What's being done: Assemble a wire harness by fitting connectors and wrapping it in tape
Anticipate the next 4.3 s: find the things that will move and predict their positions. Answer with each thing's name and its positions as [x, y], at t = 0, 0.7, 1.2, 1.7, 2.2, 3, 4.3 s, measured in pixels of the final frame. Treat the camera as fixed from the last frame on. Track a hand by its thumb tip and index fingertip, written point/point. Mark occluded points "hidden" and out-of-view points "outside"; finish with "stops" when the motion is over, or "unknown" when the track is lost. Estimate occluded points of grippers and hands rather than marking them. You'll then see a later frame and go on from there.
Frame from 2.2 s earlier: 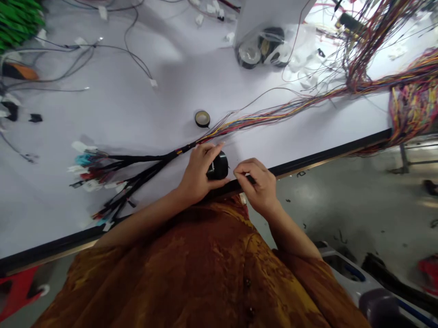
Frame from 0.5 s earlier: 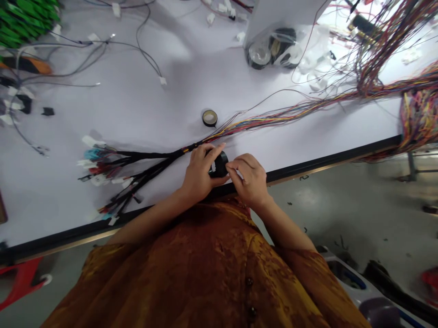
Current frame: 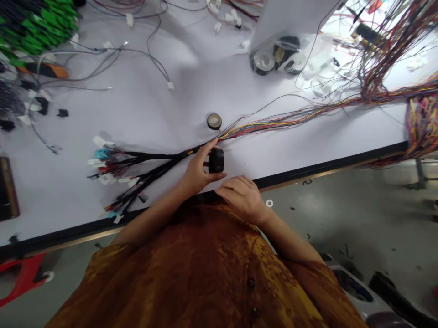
large black tape roll: [216, 160] [233, 183] [231, 177] [219, 163] [222, 159] [219, 141] [244, 172]
wire harness with black taped branches: [204, 145] [204, 145] [205, 146] [209, 146] [213, 152] [218, 148] [229, 157]
left hand: [228, 177]/[220, 143] [222, 186]/[225, 180] [208, 156]/[204, 147] [207, 146]/[207, 150] [212, 155]/[216, 159] [216, 151]/[214, 158] [225, 157]/[227, 164]
right hand: [226, 190]/[218, 191] [239, 180]/[236, 176] [239, 179]/[234, 170] [221, 170]/[221, 159] [220, 164]/[223, 142] [220, 161]/[219, 153] [243, 168]/[239, 169]

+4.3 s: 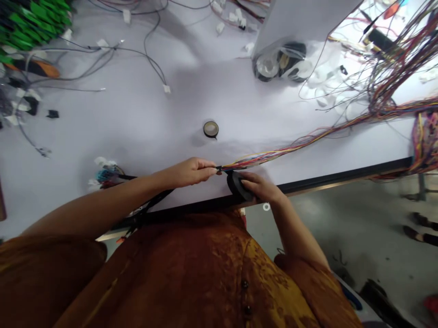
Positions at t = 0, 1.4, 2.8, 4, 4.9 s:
large black tape roll: [238, 185] [239, 158] [245, 178] [264, 131] [261, 125]
wire harness with black taped branches: [224, 169] [231, 163] [237, 156] [239, 148] [218, 157]
left hand: [218, 171]/[221, 177] [233, 172]/[235, 174] [240, 159]/[234, 167] [235, 153]/[235, 150] [173, 222]/[181, 212]
right hand: [238, 181]/[234, 181] [271, 169]/[259, 158] [248, 177]/[237, 162] [259, 112]/[267, 104] [181, 180]/[179, 171]

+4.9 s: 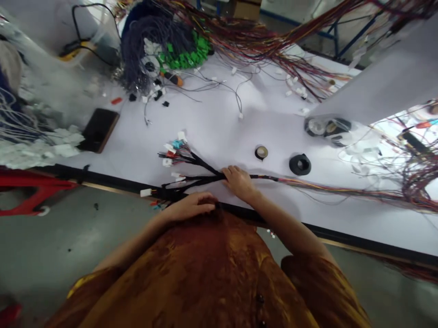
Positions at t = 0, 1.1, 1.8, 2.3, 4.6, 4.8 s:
wire harness with black taped branches: [253, 177] [370, 277] hidden hidden hidden hidden
left hand: [215, 208]/[218, 205] [239, 198]/[234, 198] [247, 177]/[244, 181] [250, 177]/[246, 181] [248, 176]/[245, 179] [255, 180]/[250, 181]
right hand: [224, 180]/[224, 173] outside outside outside outside outside

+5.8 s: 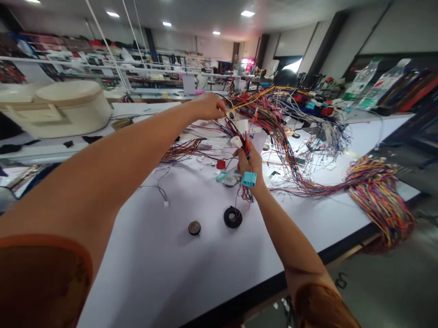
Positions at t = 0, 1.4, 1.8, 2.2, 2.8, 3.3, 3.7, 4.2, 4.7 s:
multicolored wire harness with red and blue connectors: [246, 153] [240, 141] [244, 149] [244, 138] [252, 159] [248, 149] [258, 145] [251, 149] [251, 146]
yellow wire: [250, 99] [250, 96] [245, 92] [251, 94] [250, 100] [252, 102] [250, 86] [254, 94] [260, 96]
left hand: [221, 117]/[225, 116] [221, 107]/[223, 111] [217, 97]/[218, 99] [227, 104]/[231, 106] [225, 117]/[232, 113] [232, 123]/[229, 123] [228, 89]/[222, 91] [228, 110]/[233, 108] [237, 117]/[241, 116]
right hand: [239, 150]/[236, 143] [231, 134]/[232, 141] [234, 142]/[233, 144] [233, 129]/[234, 122] [247, 156]/[250, 141] [241, 145]/[239, 139] [249, 142]/[247, 133] [242, 147]/[241, 134] [242, 143]/[240, 129]

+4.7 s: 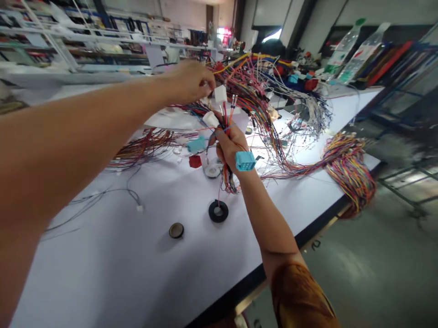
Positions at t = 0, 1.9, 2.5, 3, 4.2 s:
large black tape roll: [218, 211] [218, 211] [217, 210] [174, 206] [179, 203]
multicolored wire harness with red and blue connectors: [227, 132] [151, 297] [138, 284] [164, 255] [160, 261]
right hand: [216, 129]/[212, 111] [150, 308]/[143, 299] [213, 219]/[216, 201] [171, 215]/[169, 210] [162, 249]/[166, 254]

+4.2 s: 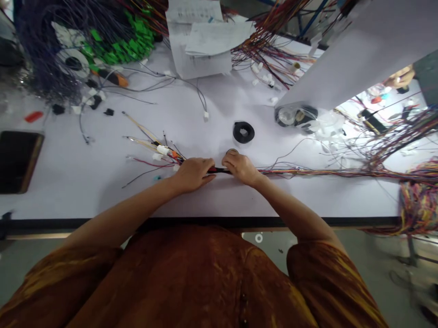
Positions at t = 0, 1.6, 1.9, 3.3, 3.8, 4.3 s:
small black hand tool: hidden [338, 132] [237, 172] [329, 139] hidden hidden
left hand: [214, 174]/[212, 169] [213, 175]/[211, 177] [211, 175]/[212, 171] [212, 182]/[212, 178] [210, 175]/[215, 172] [214, 169]/[216, 167]
right hand: [225, 162]/[225, 169] [333, 139]/[328, 138] [247, 174]/[242, 172] [323, 136]/[326, 135] [345, 130]/[355, 121] [224, 171]/[218, 167]

